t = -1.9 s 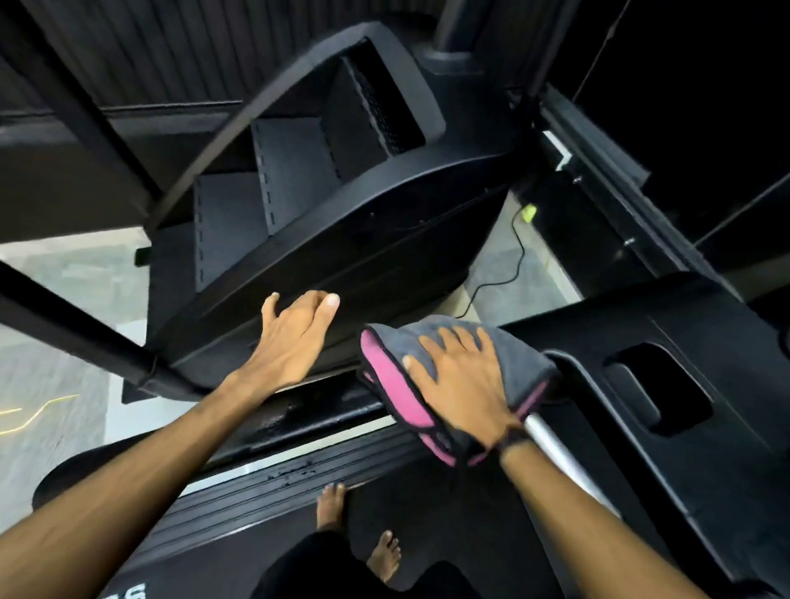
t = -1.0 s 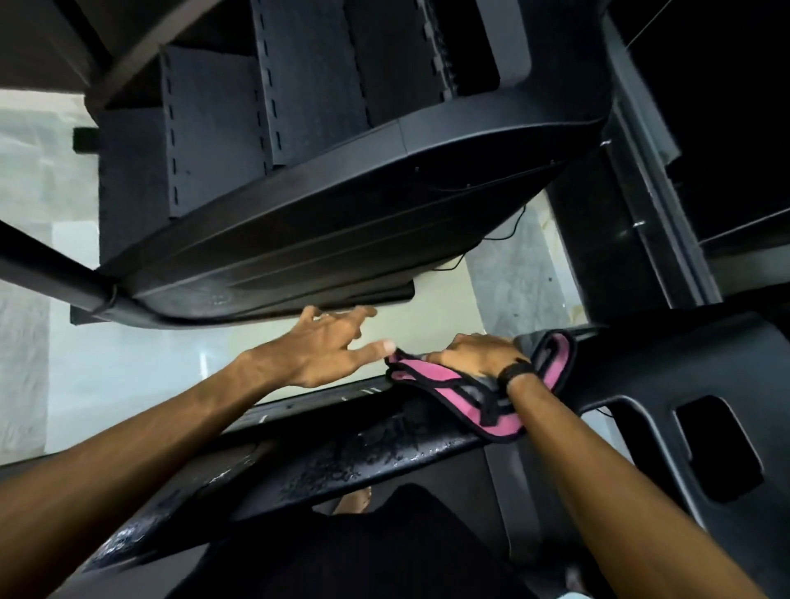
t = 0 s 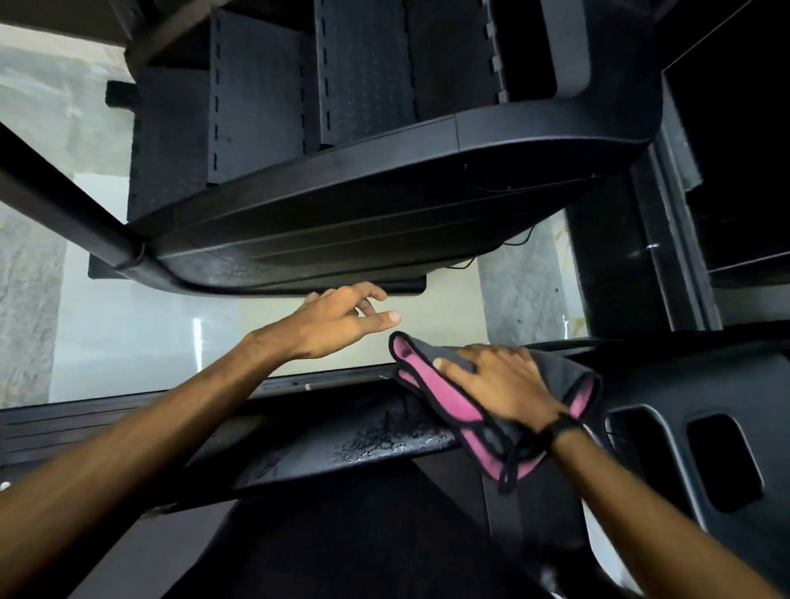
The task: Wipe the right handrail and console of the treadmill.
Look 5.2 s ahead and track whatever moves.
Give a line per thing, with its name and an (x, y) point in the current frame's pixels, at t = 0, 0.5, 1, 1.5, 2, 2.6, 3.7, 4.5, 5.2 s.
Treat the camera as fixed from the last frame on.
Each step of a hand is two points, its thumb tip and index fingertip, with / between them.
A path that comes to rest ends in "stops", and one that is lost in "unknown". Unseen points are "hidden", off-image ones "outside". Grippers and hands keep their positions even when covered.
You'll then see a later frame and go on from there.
grey and pink towel: (494, 395) (474, 395) (446, 371) (467, 414) (426, 382) (397, 388) (336, 421) (272, 433) (231, 447)
left hand: (401, 313)/(391, 301) (394, 336)/(380, 315) (374, 387)/(350, 370) (362, 364)/(343, 351) (290, 384)/(273, 352) (233, 404)/(235, 364) (190, 360)/(213, 368) (128, 343)/(162, 361) (76, 355)/(150, 361)
right hand: (435, 361)/(447, 359) (425, 367)/(431, 367) (398, 355)/(406, 356) (419, 401)/(421, 373) (366, 356)/(389, 373) (333, 359)/(364, 370) (268, 428)/(301, 392) (196, 439)/(241, 407) (140, 464)/(196, 408)

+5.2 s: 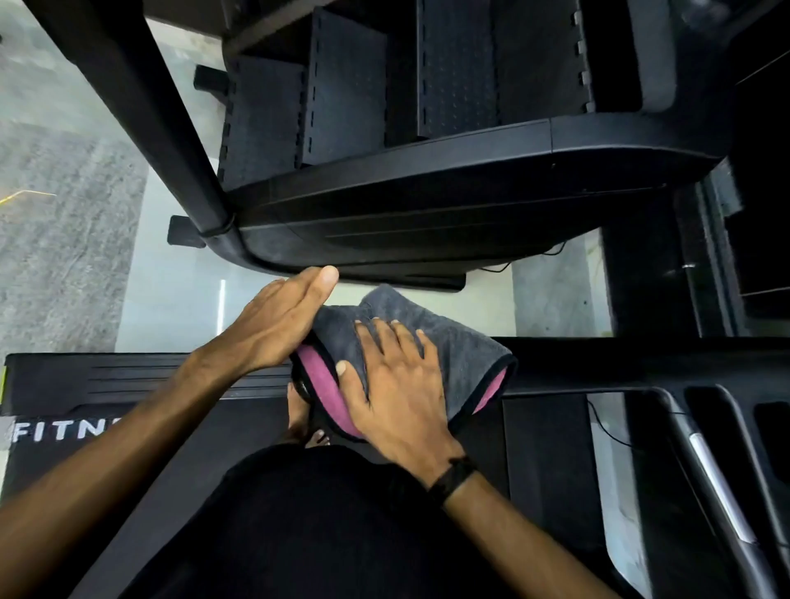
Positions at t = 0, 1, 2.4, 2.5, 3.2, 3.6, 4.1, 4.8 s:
grey and pink towel: (401, 364) (366, 354) (393, 333) (370, 347) (536, 349) (522, 357) (528, 348) (619, 351)
left hand: (334, 265)/(334, 291) (262, 260)/(285, 274) (322, 251)/(324, 283) (329, 253)/(323, 286) (378, 268)/(366, 300) (450, 253)/(425, 276) (484, 247)/(459, 266) (506, 258)/(485, 278)
right hand: (344, 364)/(363, 335) (286, 329)/(325, 328) (331, 311)/(354, 317) (316, 332)/(336, 332) (494, 327)/(503, 326) (508, 368)/(498, 334) (522, 356)/(511, 337) (597, 339)/(594, 335)

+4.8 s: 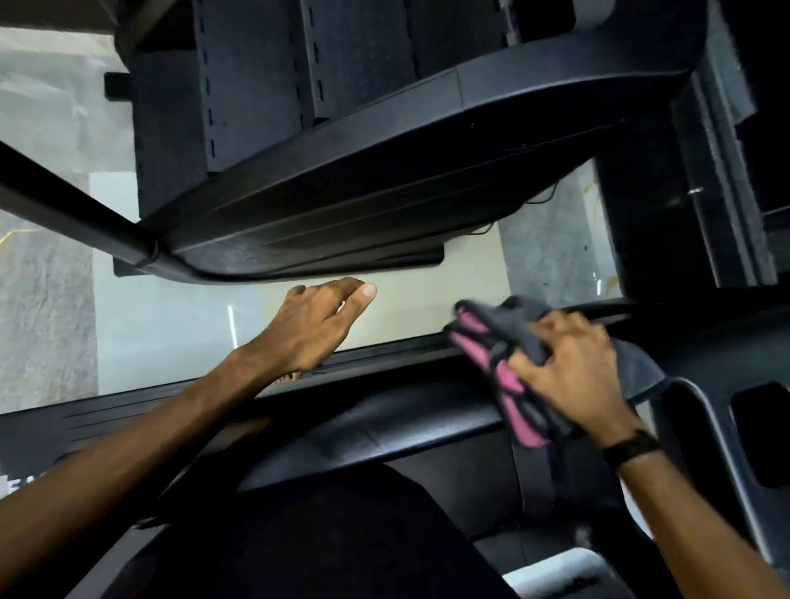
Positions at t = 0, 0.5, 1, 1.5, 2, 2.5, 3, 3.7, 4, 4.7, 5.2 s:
grey and pink towel: (546, 364) (545, 372) (319, 432) (141, 504) (322, 445) (327, 412) (227, 447) (185, 511) (184, 512) (260, 469) (317, 436)
left hand: (372, 283)/(371, 301) (335, 301)/(347, 310) outside/(88, 411) outside/(36, 445) (154, 432)/(220, 397) (258, 355)/(300, 356) (150, 383)/(201, 389) (138, 531)/(240, 518) (129, 544)/(228, 522) (239, 516)/(312, 432) (256, 470)/(310, 425)
right hand: (513, 356)/(522, 343) (486, 352)/(513, 339) (261, 406)/(311, 376) (72, 476)/(122, 471) (328, 421)/(358, 419) (274, 386)/(372, 403) (210, 442)/(267, 471) (144, 529)/(209, 513) (190, 535)/(200, 507) (264, 467)/(266, 435) (327, 443)/(327, 408)

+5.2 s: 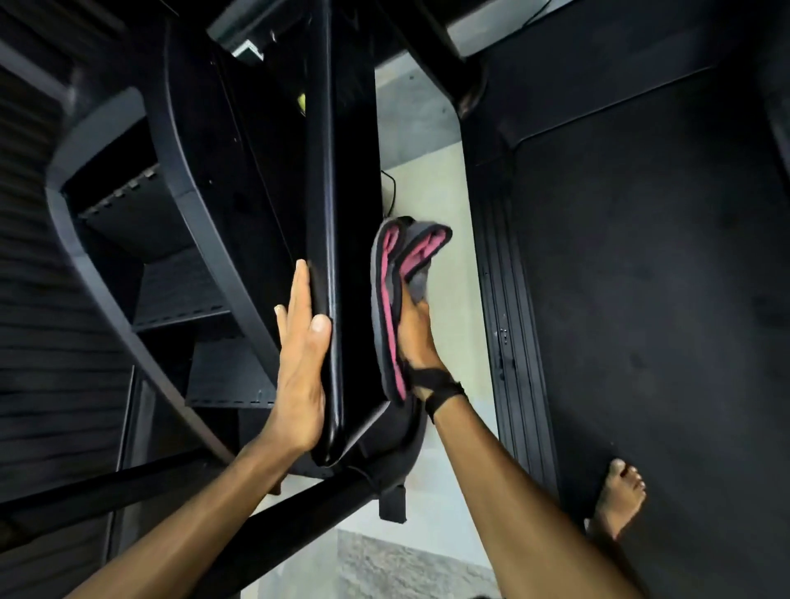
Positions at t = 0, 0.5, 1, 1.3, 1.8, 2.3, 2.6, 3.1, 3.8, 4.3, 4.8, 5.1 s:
grey and pink towel: (401, 290) (395, 214) (355, 167) (395, 199) (381, 124) (366, 54) (364, 53) (366, 68) outside outside outside outside
left hand: (322, 318)/(305, 271) (323, 313)/(305, 266) (283, 170)/(284, 154) (336, 145)/(304, 116) (320, 133)/(310, 110) (321, 11)/outside outside/(307, 0) outside/(312, 7) outside outside outside outside
right hand: (388, 273)/(383, 283) (377, 198)/(367, 225) (307, 132)/(345, 131) (370, 174)/(378, 197) (367, 83)/(379, 109) outside/(365, 13) (330, 9)/(363, 38) (326, 33)/(363, 51) outside (379, 3)/outside outside outside

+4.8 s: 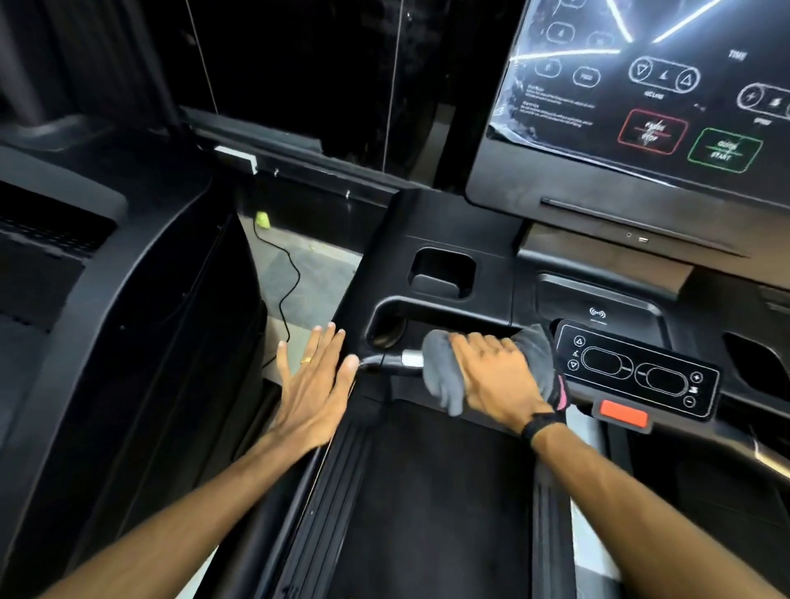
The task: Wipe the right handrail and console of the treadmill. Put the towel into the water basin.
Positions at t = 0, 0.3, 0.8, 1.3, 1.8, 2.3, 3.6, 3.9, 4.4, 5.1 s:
grey and pink towel: (491, 368) (478, 359) (319, 404) outside outside outside outside outside outside outside
left hand: (354, 357)/(342, 326) (291, 361)/(304, 338) (111, 516)/(139, 463) outside outside outside outside outside/(769, 431) (751, 301)/(740, 322) outside
right hand: (459, 380)/(458, 346) (438, 356)/(447, 341) (262, 425)/(301, 409) outside outside outside outside outside outside outside

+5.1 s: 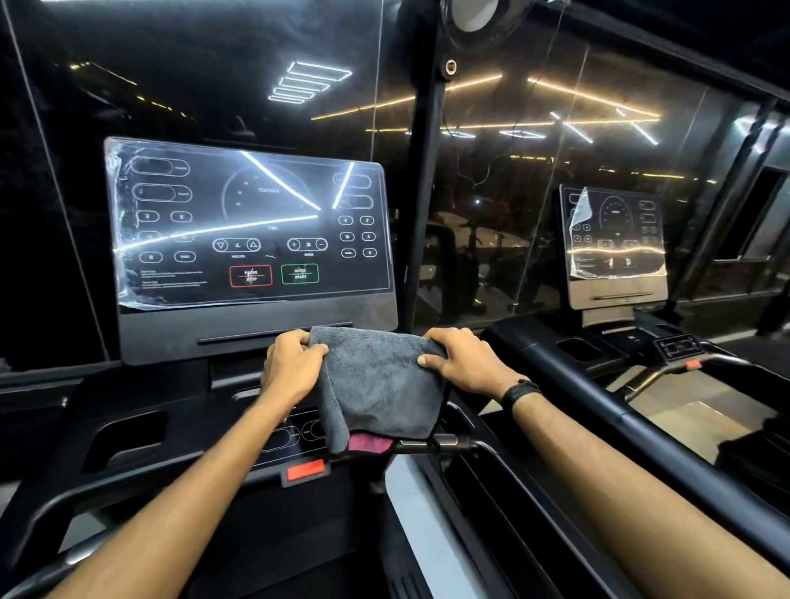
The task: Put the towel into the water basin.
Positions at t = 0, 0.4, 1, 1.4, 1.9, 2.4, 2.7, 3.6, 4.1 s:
grey and pink towel: (377, 385) (391, 440) (383, 533) (386, 521) (396, 503) (404, 446) (408, 447) (388, 429) (245, 489)
left hand: (322, 345)/(323, 350) (329, 408)/(327, 419) (331, 497)/(324, 506) (334, 496)/(329, 496) (354, 482)/(347, 481) (372, 410)/(359, 404) (373, 405)/(362, 404) (378, 397)/(354, 407) (248, 441)/(249, 445)
right hand: (419, 358)/(423, 353) (431, 416)/(435, 407) (428, 501)/(431, 492) (428, 492)/(428, 482) (441, 468)/(443, 457) (379, 467)/(387, 419) (380, 458)/(382, 436) (385, 435)/(390, 418) (246, 519)/(267, 416)

